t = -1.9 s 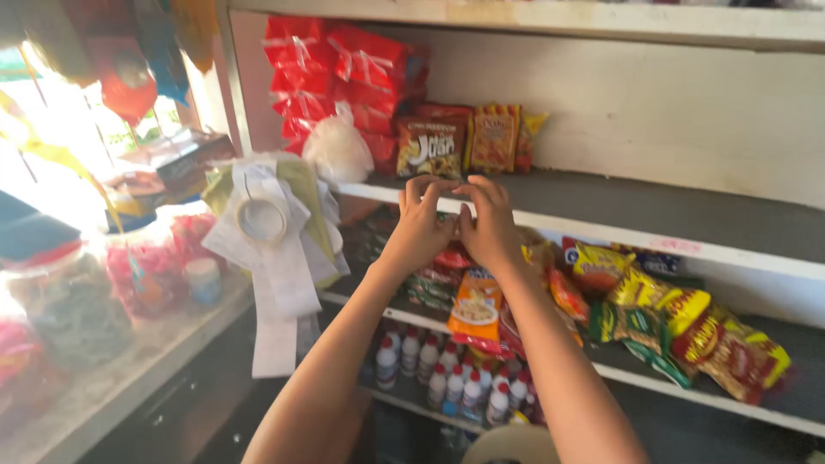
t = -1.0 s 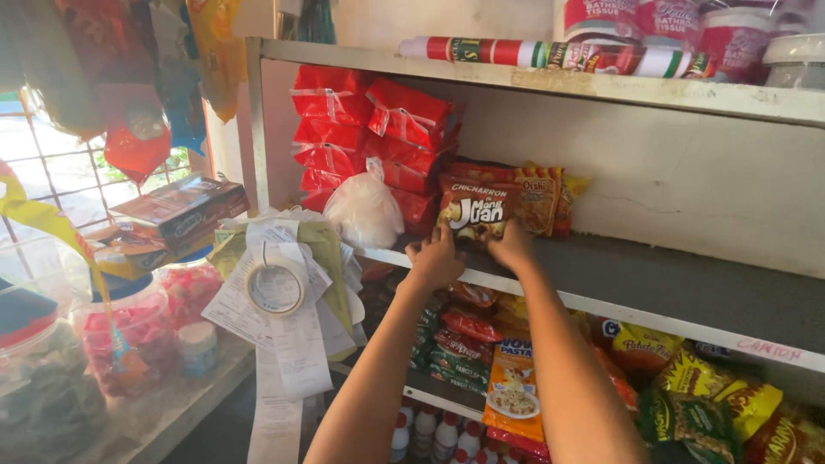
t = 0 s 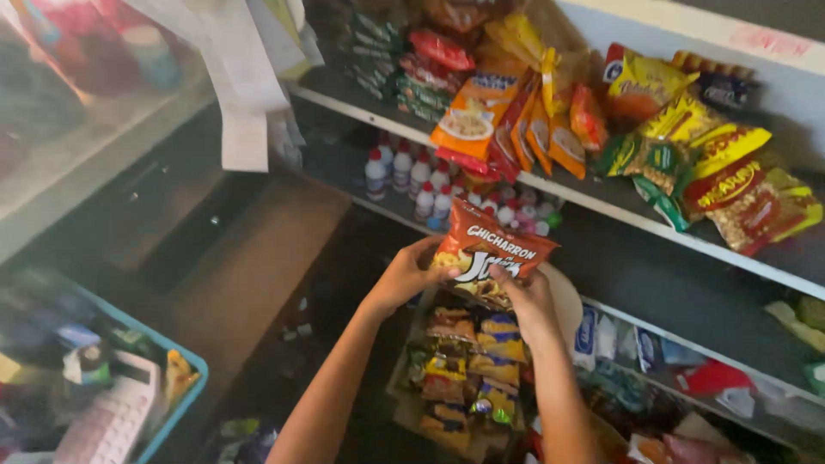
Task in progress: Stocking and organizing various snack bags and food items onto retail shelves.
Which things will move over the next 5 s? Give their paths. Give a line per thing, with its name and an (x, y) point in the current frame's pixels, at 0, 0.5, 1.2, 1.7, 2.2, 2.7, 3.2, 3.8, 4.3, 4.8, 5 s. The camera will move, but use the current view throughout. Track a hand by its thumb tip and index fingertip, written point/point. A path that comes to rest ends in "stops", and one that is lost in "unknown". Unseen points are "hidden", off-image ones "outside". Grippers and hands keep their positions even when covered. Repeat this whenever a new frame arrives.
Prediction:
brown Mang Juan chicharron bag: (490, 258) (490, 359) (490, 367) (485, 353) (482, 354) (487, 369) stops
left hand: (457, 270)/(454, 241) (467, 370)/(463, 371) (476, 370)/(472, 369) (469, 358)/(461, 350) (473, 377)/(454, 352) (470, 303)/(464, 265) (464, 117)/(473, 59) outside outside outside (466, 42)/(466, 30)
right hand: (495, 269)/(497, 255) (501, 377)/(497, 368) (499, 375)/(501, 374) (492, 363)/(506, 360) (493, 372)/(510, 356) (486, 296)/(496, 270) (463, 86)/(472, 33) outside outside outside (516, 60)/(525, 37)

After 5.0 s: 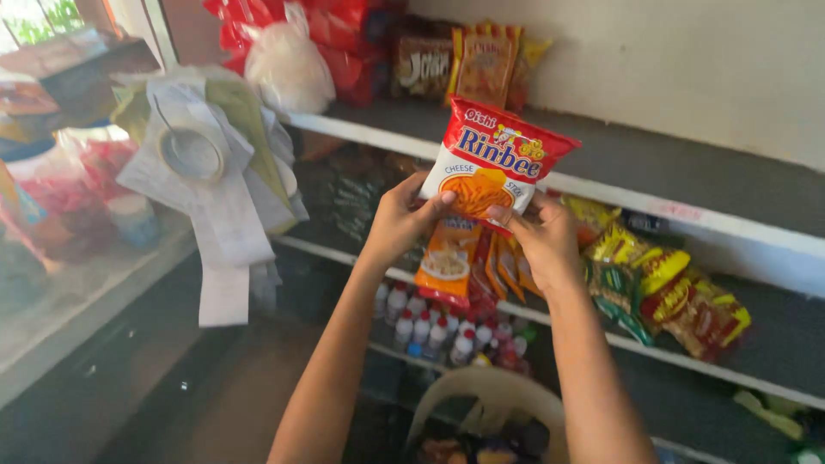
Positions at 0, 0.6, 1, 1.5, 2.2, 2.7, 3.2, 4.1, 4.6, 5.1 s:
red and white Rinbee cheese sticks bag: (492, 165) (505, 433) (501, 454) (497, 425) (486, 434) stops
striped Oishi prawn crackers bag: (485, 64) (485, 64) (485, 64) (485, 64) (485, 64) (485, 64) (485, 64) (482, 90) (477, 91) (545, 119)
left hand: (450, 197)/(446, 184) (485, 456)/(481, 455) outside (484, 455)/(475, 444) outside/(487, 444) (496, 374)/(493, 345) (489, 215)/(483, 177) (473, 164)/(449, 109) (473, 142)/(441, 102) (515, 171)/(503, 155)
right hand: (493, 210)/(497, 192) (512, 459)/(513, 449) outside (510, 454)/(518, 443) (506, 461)/(510, 436) (501, 369)/(504, 343) (498, 207)/(501, 175) (471, 127)/(493, 100) (473, 119)/(500, 84) (551, 162)/(564, 149)

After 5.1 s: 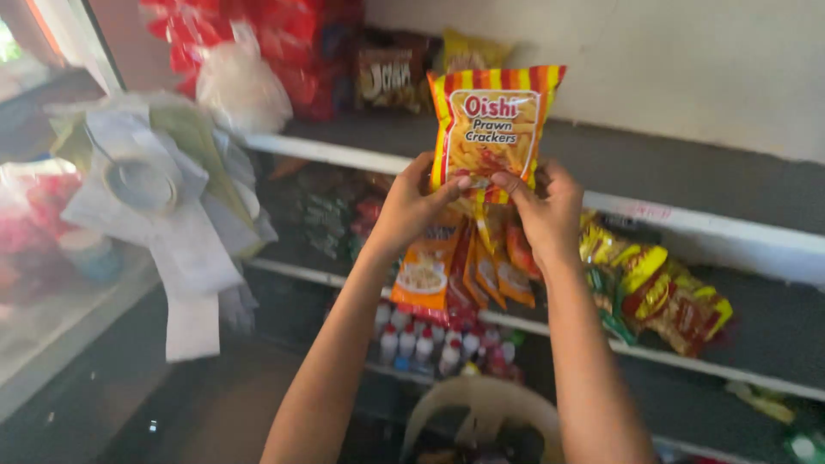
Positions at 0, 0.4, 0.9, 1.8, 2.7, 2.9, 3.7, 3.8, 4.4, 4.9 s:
striped Oishi prawn crackers bag: (490, 133) (494, 360) outside outside outside stops
left hand: (464, 185)/(454, 169) (486, 393)/(475, 371) outside outside outside outside outside outside (445, 354)/(442, 313) (374, 157)/(369, 128)
right hand: (498, 174)/(510, 161) (510, 382)/(516, 379) outside outside outside outside outside outside (455, 350)/(454, 315) (417, 160)/(413, 139)

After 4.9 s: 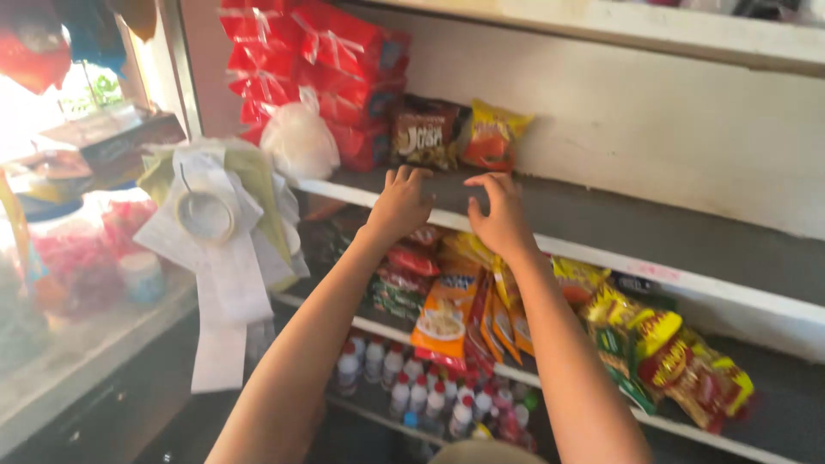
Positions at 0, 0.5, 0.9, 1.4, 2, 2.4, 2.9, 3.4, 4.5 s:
brown Mang Juan chicharron bag: (424, 139) (435, 144) (427, 156) (451, 161) outside outside outside outside outside
left hand: (432, 197)/(430, 172) (427, 204)/(404, 165) (433, 197)/(394, 146) (452, 195)/(407, 145) outside outside outside outside outside
right hand: (473, 202)/(471, 183) (437, 169)/(467, 145) (426, 163)/(440, 151) (461, 198)/(478, 166) outside outside outside outside outside

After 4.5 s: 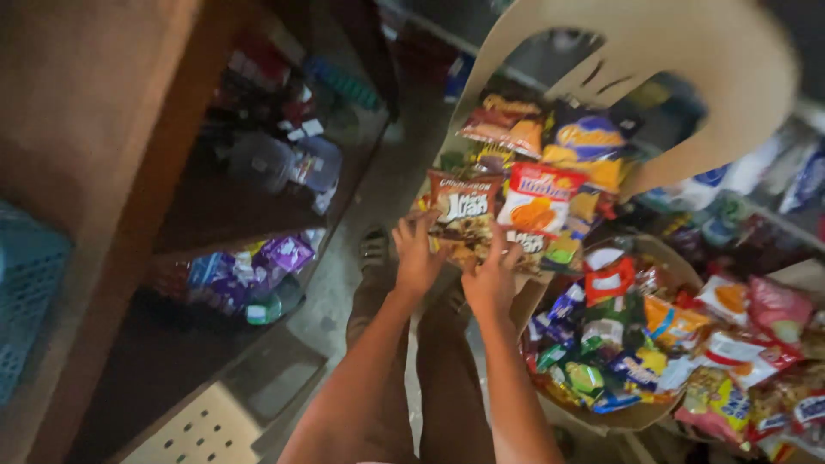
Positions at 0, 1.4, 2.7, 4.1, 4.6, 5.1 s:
yellow and orange Potato Fries bag: hidden hidden hidden (540, 234) (559, 167) (571, 167)

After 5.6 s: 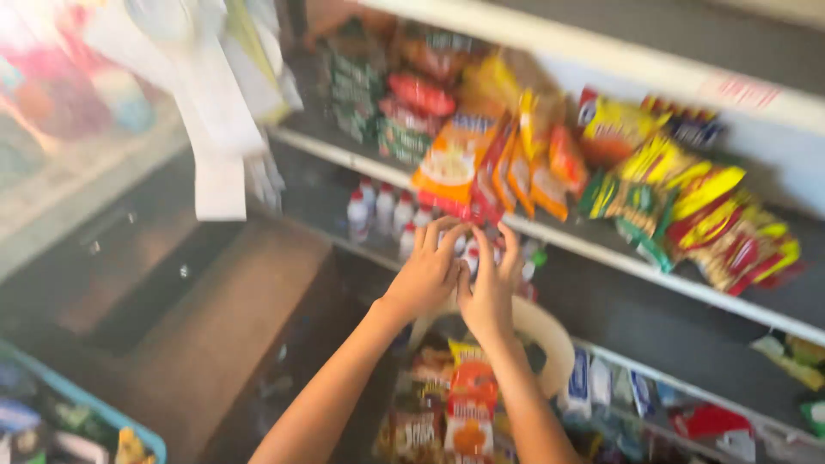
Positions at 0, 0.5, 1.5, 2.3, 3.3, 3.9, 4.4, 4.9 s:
yellow and orange Potato Fries bag: (473, 371) (473, 371) (473, 371) (473, 371) (473, 371) (473, 371) (488, 340) (467, 327)
navy and yellow Piattos bag: outside outside outside outside (486, 435) (516, 419) (540, 381) (509, 349)
left hand: (458, 269)/(466, 227) (438, 49)/(440, 7) (449, 69)/(423, 13) (529, 10)/outside (477, 458)/(473, 440) (462, 418)/(461, 414) (474, 375)/(484, 362) (441, 360)/(450, 351)
right hand: (466, 270)/(477, 229) (463, 56)/(472, 1) (469, 23)/(459, 1) (618, 98)/(635, 47) outside/(504, 459) (535, 450)/(535, 443) (561, 411)/(559, 408) (530, 379)/(530, 376)

